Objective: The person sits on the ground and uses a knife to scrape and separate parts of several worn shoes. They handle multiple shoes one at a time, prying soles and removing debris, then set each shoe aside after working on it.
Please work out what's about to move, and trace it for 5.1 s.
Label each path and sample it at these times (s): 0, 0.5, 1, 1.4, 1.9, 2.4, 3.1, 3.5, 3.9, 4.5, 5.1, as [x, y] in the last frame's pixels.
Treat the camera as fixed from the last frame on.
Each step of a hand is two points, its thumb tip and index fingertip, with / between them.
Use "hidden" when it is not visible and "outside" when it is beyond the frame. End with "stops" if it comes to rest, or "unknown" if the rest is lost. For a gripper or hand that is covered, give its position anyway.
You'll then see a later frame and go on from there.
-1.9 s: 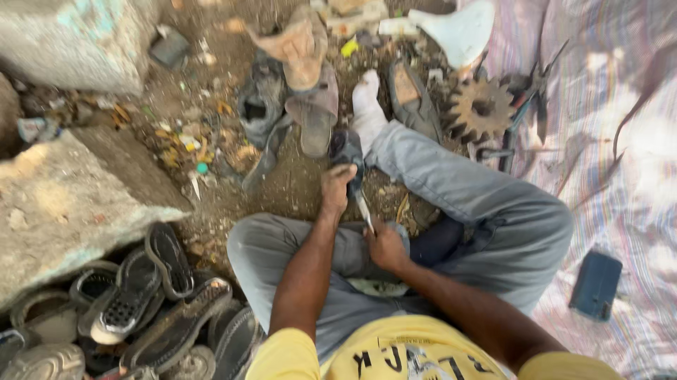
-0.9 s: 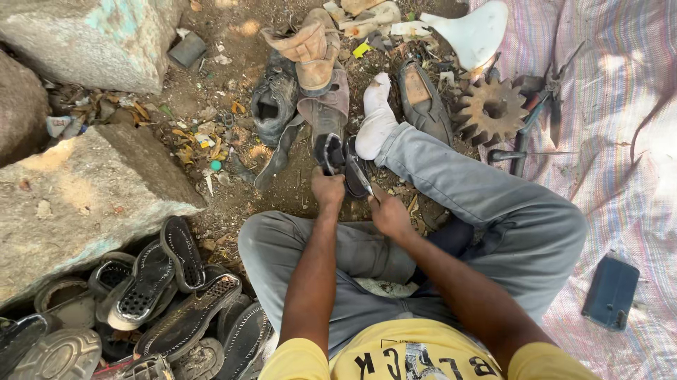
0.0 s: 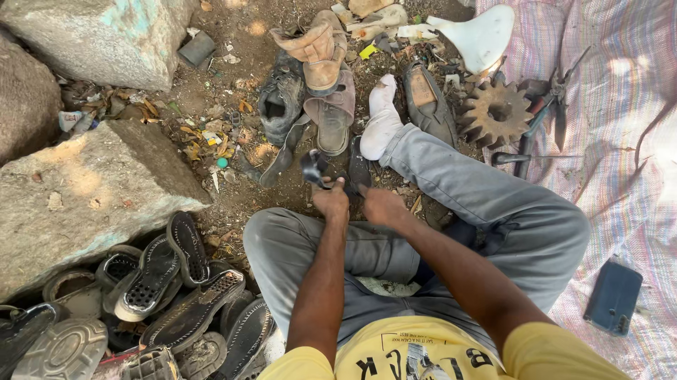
knife: [363, 191] [373, 200] [394, 199] [384, 191] [387, 186] [387, 186] [378, 193] [380, 195] [390, 185] [380, 186] [377, 180]
black shoe upper: [315, 169] [335, 163] [291, 165] hidden hidden hidden hidden hidden hidden hidden hidden
black shoe sole: [359, 167] [359, 167] [359, 167] [359, 167] [360, 167] [55, 320] hidden hidden hidden hidden hidden
brown strapped sandal: [332, 114] [332, 114] [332, 114] [332, 114] [332, 114] [332, 114] [320, 133] [318, 159] [337, 170] [334, 174] [332, 177]
left hand: [340, 178]/[326, 177] [353, 175]/[340, 177] [306, 166]/[296, 171] outside [364, 180]/[357, 186] [162, 298]/[163, 285] [345, 165]/[314, 148] [340, 179]/[307, 175] [343, 193]/[315, 187] [354, 177]/[353, 159] [350, 168]/[344, 160]
right hand: [368, 208]/[363, 193] [385, 212]/[382, 203] [402, 213]/[400, 205] [396, 206]/[394, 199] [398, 203]/[397, 191] [395, 204]/[395, 189] [384, 205]/[385, 193] [388, 209]/[388, 201] [397, 204]/[399, 195] [389, 204]/[391, 193] [386, 196]/[386, 181]

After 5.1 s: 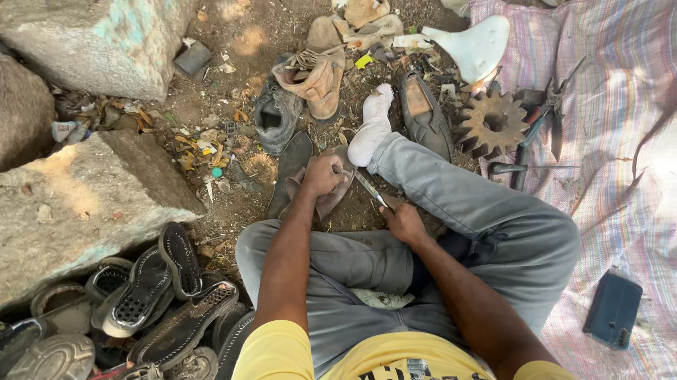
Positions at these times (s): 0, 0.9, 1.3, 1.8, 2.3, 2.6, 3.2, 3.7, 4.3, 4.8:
knife: [371, 190] [359, 182] [365, 198] [364, 200] [365, 208] [368, 211] [377, 200] [375, 189] [365, 173] [362, 172]
left hand: [345, 177]/[339, 169] [339, 177]/[332, 170] [343, 176]/[338, 171] [348, 175]/[341, 169] [348, 175]/[342, 170] [352, 173]/[345, 167] [355, 146]/[345, 148] [351, 147]/[343, 153] stops
right hand: [380, 207]/[381, 192] [364, 195]/[365, 181] [370, 217]/[372, 211] [367, 217]/[367, 222] [364, 225]/[366, 222] [370, 233]/[370, 221] [379, 218]/[383, 205] [379, 213]/[384, 189] [368, 201]/[373, 173] [362, 206]/[370, 171]

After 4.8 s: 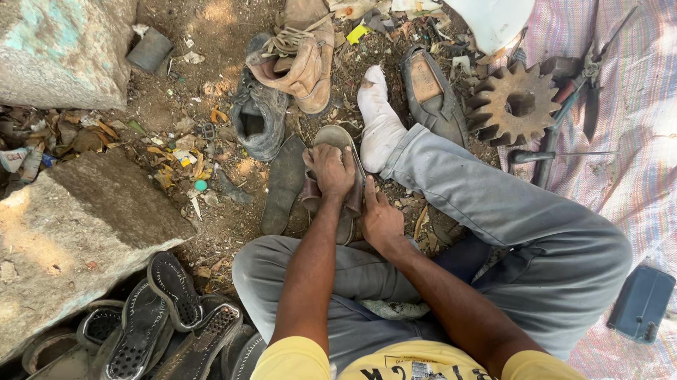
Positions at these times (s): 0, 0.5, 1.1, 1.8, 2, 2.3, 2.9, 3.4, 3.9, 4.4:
knife: [364, 177] [365, 178] [370, 186] [369, 172] [364, 171] [365, 179] [376, 215] [377, 211] [364, 180] [361, 183]
left hand: [348, 148]/[341, 158] [347, 150]/[341, 158] [348, 151]/[341, 159] [349, 152]/[340, 161] [348, 152]/[341, 160] [347, 151]/[340, 159] [367, 158]/[342, 148] [355, 172]/[338, 174] [345, 167]/[334, 175] [345, 171]/[334, 175]
right hand: [366, 214]/[373, 176] [370, 214]/[375, 178] [385, 224]/[382, 188] [381, 209]/[381, 179] [374, 207]/[374, 174] [377, 212]/[374, 178] [384, 242]/[384, 215] [385, 238]/[387, 213] [373, 222]/[375, 185] [369, 230]/[371, 192]

